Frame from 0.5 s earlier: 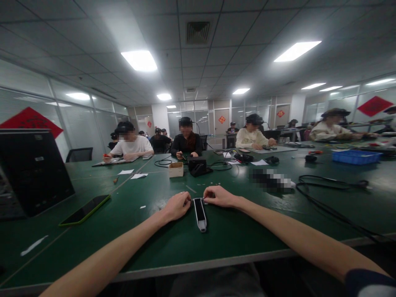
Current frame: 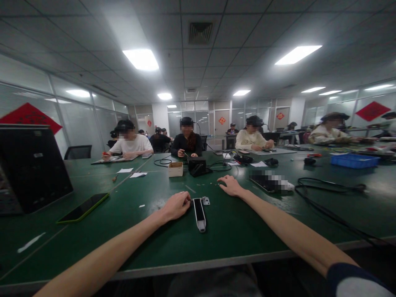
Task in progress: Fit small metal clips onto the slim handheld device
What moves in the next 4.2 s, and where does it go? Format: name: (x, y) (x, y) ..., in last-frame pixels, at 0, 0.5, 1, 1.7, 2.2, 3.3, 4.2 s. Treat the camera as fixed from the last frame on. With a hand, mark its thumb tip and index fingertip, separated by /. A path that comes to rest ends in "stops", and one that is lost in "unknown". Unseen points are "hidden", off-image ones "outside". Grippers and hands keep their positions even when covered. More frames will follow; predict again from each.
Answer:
right hand: (221, 185)/(218, 181) (218, 187)/(219, 187) (202, 191)/(202, 194) (197, 197)/(197, 198) (207, 192)/(207, 193) (206, 201)/(207, 200) (205, 201)/(205, 202)

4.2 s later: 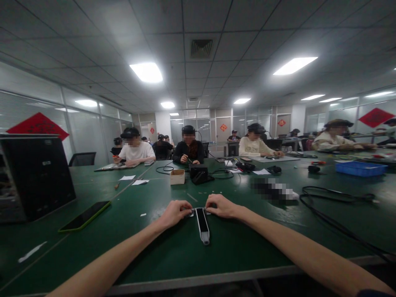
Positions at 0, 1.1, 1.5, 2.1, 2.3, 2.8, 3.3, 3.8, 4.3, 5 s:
right hand: (207, 210)/(207, 211) (234, 186)/(241, 182) (238, 186)/(246, 182) (241, 187)/(251, 183) (239, 187)/(247, 183) (232, 189)/(240, 185) (232, 189)/(240, 185) (231, 191)/(232, 186) (228, 193)/(224, 190) (220, 199)/(218, 198)

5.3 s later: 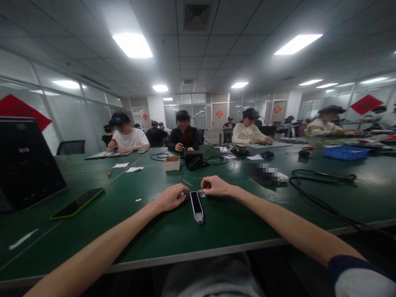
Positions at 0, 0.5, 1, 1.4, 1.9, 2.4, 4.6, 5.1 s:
right hand: (203, 192)/(203, 190) (202, 195)/(202, 192) (203, 191)/(201, 191) (203, 189)/(201, 190) (205, 189)/(201, 192) (231, 175)/(232, 170) unknown

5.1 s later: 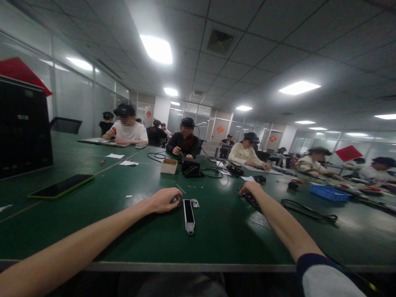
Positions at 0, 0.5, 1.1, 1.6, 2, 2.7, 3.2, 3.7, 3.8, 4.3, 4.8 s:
left hand: (179, 202)/(182, 198) (179, 202)/(182, 198) (179, 195)/(182, 191) (184, 194)/(184, 193) (177, 200)/(176, 200) (180, 202)/(178, 201) stops

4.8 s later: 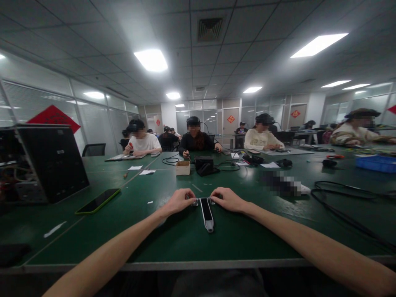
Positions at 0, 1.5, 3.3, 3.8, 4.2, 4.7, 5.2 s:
slim silver and black device: (207, 214) (207, 214) (232, 183) (241, 178) stops
right hand: (211, 198)/(211, 200) (211, 197)/(211, 199) (223, 181)/(224, 175) (237, 176)/(239, 171) (237, 176)/(235, 174) stops

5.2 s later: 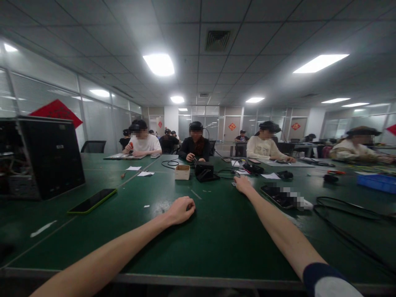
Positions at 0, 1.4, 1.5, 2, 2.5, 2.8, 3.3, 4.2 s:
right hand: (237, 183)/(235, 181) (237, 183)/(235, 182) (237, 184)/(235, 181) (237, 184)/(234, 182) (238, 185)/(235, 180) (238, 184)/(235, 183) (238, 182)/(244, 179) (239, 182)/(247, 182)

